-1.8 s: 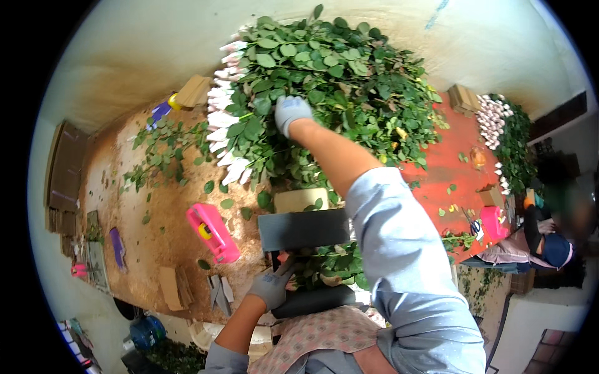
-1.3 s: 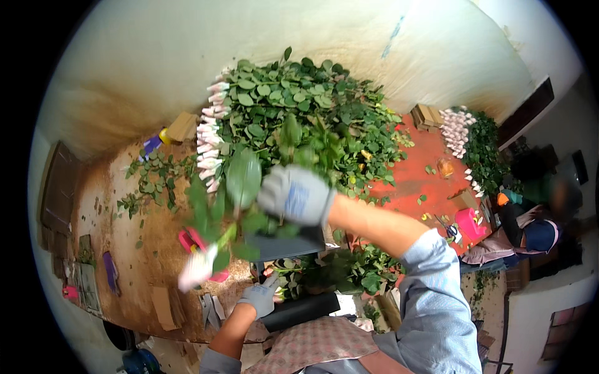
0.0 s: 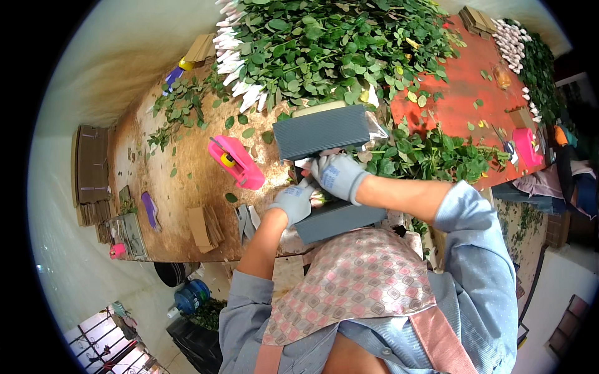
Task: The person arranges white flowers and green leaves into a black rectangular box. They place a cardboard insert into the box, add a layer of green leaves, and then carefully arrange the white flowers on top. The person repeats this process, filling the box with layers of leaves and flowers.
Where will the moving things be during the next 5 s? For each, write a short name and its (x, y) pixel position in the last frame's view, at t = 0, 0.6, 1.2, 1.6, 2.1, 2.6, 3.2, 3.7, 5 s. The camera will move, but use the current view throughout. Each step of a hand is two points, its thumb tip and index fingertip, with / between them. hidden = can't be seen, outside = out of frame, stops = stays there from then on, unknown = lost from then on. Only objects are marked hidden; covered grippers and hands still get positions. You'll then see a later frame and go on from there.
pale pink rose with leafy stem: (360, 166) (364, 160) (368, 154) (370, 148) (373, 147) (374, 151) (350, 163) (350, 163) hidden
left hand: (307, 200)/(316, 182) (297, 172)/(296, 165) (284, 187)/(280, 183) (307, 176)/(302, 172) (315, 172)/(308, 166) (318, 176)/(313, 169) (308, 186)/(302, 180) (312, 195)/(314, 168) (345, 218)/(351, 200)
right hand: (322, 174)/(326, 165) (324, 166)/(315, 157) (326, 163)/(315, 156) (332, 163)/(320, 154) (326, 164)/(320, 157) (324, 170)/(320, 163) (361, 169)/(357, 163) (387, 144)/(389, 140) outside

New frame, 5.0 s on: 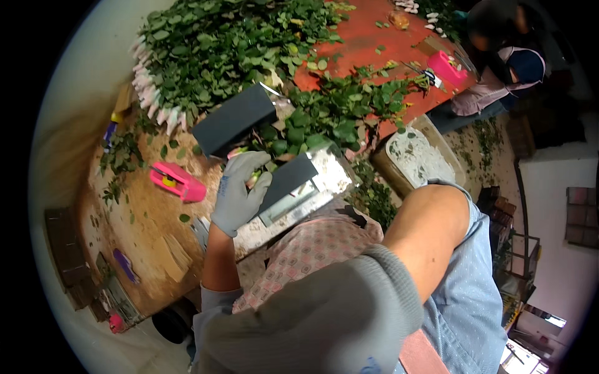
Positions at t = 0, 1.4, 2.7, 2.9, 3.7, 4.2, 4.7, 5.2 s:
large black corrugated sheet: hidden hidden hidden hidden (361, 248) (363, 236) (377, 249) (326, 182)
left hand: (267, 178)/(266, 160) (338, 215)/(331, 194) (347, 250)/(346, 232) (335, 271)/(333, 255) (330, 280)/(330, 264) (308, 263)/(307, 249) (323, 246)/(316, 238) (320, 213)/(307, 214)
right hand: outside (379, 227)/(382, 226) (298, 190)/(295, 185) (300, 188)/(297, 181) (375, 251)/(372, 247) (381, 319)/(371, 311) (392, 345)/(383, 318) (396, 230)/(388, 219)

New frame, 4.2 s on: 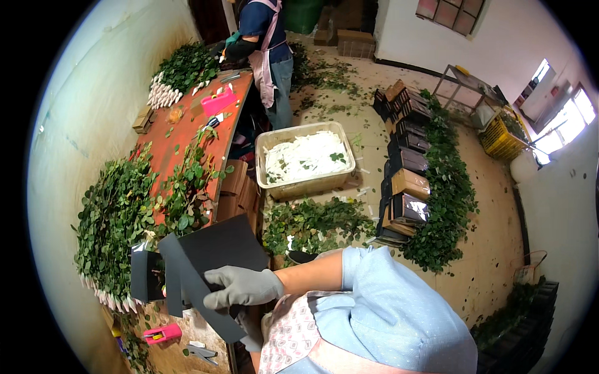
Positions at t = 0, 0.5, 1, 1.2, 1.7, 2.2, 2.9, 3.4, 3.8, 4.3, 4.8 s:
large black corrugated sheet: (215, 262) (204, 262) (162, 255) (165, 151) (89, 217) (115, 254) (129, 258) (149, 249) (145, 249) (161, 257) (157, 259)
left hand: (247, 309)/(238, 302) (221, 290)/(215, 289) (187, 273)/(188, 280) (192, 258)/(195, 269) (136, 289)/(143, 301) (167, 303)/(172, 311) (184, 300)/(190, 306) (196, 293)/(202, 299) (196, 292)/(201, 296) (196, 296)/(202, 300) (205, 338)/(206, 344)
right hand: (204, 300)/(203, 300) (191, 310)/(191, 296) (226, 238)/(229, 236) (213, 193)/(215, 198) (117, 208)/(117, 211) (125, 243)/(130, 244) (139, 249)/(141, 250) (158, 242)/(163, 236) (152, 252)/(163, 243) (183, 284)/(175, 283) (185, 280)/(173, 281)

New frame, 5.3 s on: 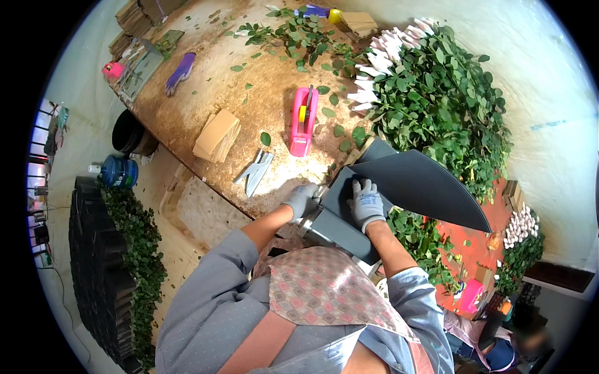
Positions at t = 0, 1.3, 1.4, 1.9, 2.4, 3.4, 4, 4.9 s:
large black corrugated sheet: (395, 184) (383, 190) (381, 189) (375, 186) stops
small brown cardboard insert: hidden hidden hidden hidden (224, 125) (204, 114) (218, 122) (256, 138)
stack of small brown cardboard pieces: (217, 136) (217, 136) (217, 136) (217, 136) (217, 136) (219, 138) (234, 141) (222, 140)
left hand: (317, 201)/(312, 198) (394, 193)/(376, 187) (392, 185)/(374, 182) (318, 130)/(318, 121) (232, 142)/(210, 118) (219, 132)/(191, 112) (221, 133)/(219, 131) (250, 142)/(241, 138)

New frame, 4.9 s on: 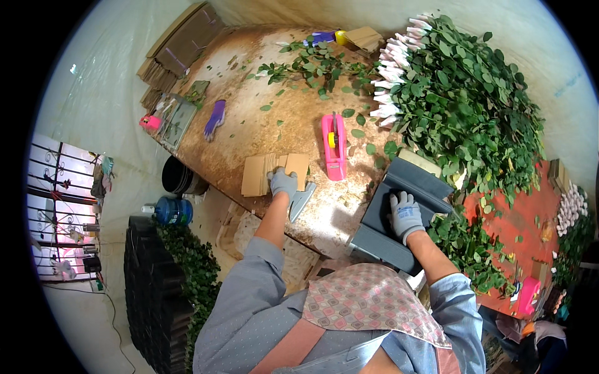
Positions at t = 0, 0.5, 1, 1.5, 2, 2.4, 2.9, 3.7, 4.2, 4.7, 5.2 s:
small brown cardboard insert: (297, 169) (301, 169) (297, 169) (250, 172) (315, 170) (382, 213) (386, 214) (387, 212) (383, 208) (393, 208) (393, 208)
left hand: (292, 173)/(282, 171) (299, 174)/(284, 174) (294, 171)/(287, 171) (242, 171)/(238, 171) (305, 175)/(307, 165) (375, 217)/(380, 213) (376, 214)/(374, 207) (379, 248)/(371, 240) (380, 249)/(385, 242) (367, 246)/(372, 239) (369, 245)/(370, 238)
right hand: (390, 216)/(393, 196) (391, 218)/(395, 196) (391, 218)/(394, 195) (391, 217)/(394, 195) (393, 211)/(393, 199) (393, 220)/(395, 203) (395, 213)/(394, 219) (396, 219)/(399, 226) (391, 218)/(387, 203) (445, 126)/(446, 117) (438, 139)/(439, 136)

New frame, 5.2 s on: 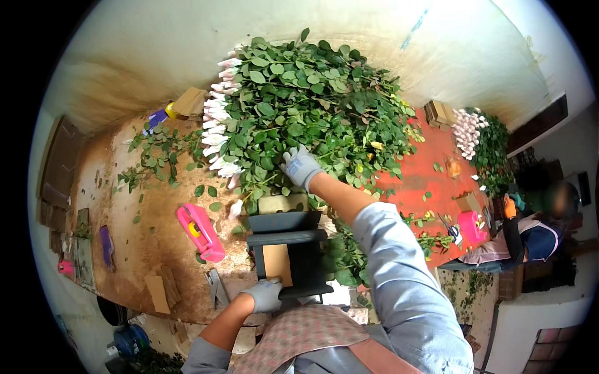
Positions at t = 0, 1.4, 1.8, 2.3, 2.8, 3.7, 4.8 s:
pale pink rose with leafy stem: (295, 171) (328, 270) (327, 272) (329, 272) (330, 267) (331, 275) hidden
white mesh bud sleeve: (235, 209) (274, 283) (271, 287) hidden hidden hidden hidden
pale pink rose with leafy stem: hidden hidden hidden hidden hidden (284, 150) (325, 269)
left hand: (280, 300)/(279, 292) (270, 293)/(275, 285) (267, 287)/(264, 284) (200, 323)/(195, 316) (283, 301)/(286, 288) (276, 303)/(283, 290) (273, 291)/(276, 284)
right hand: (288, 169)/(288, 165) (287, 279)/(282, 276) (288, 279)/(281, 274) (283, 279)/(282, 277) (285, 283)/(282, 279) (274, 146)/(272, 142) (284, 286)/(286, 280)

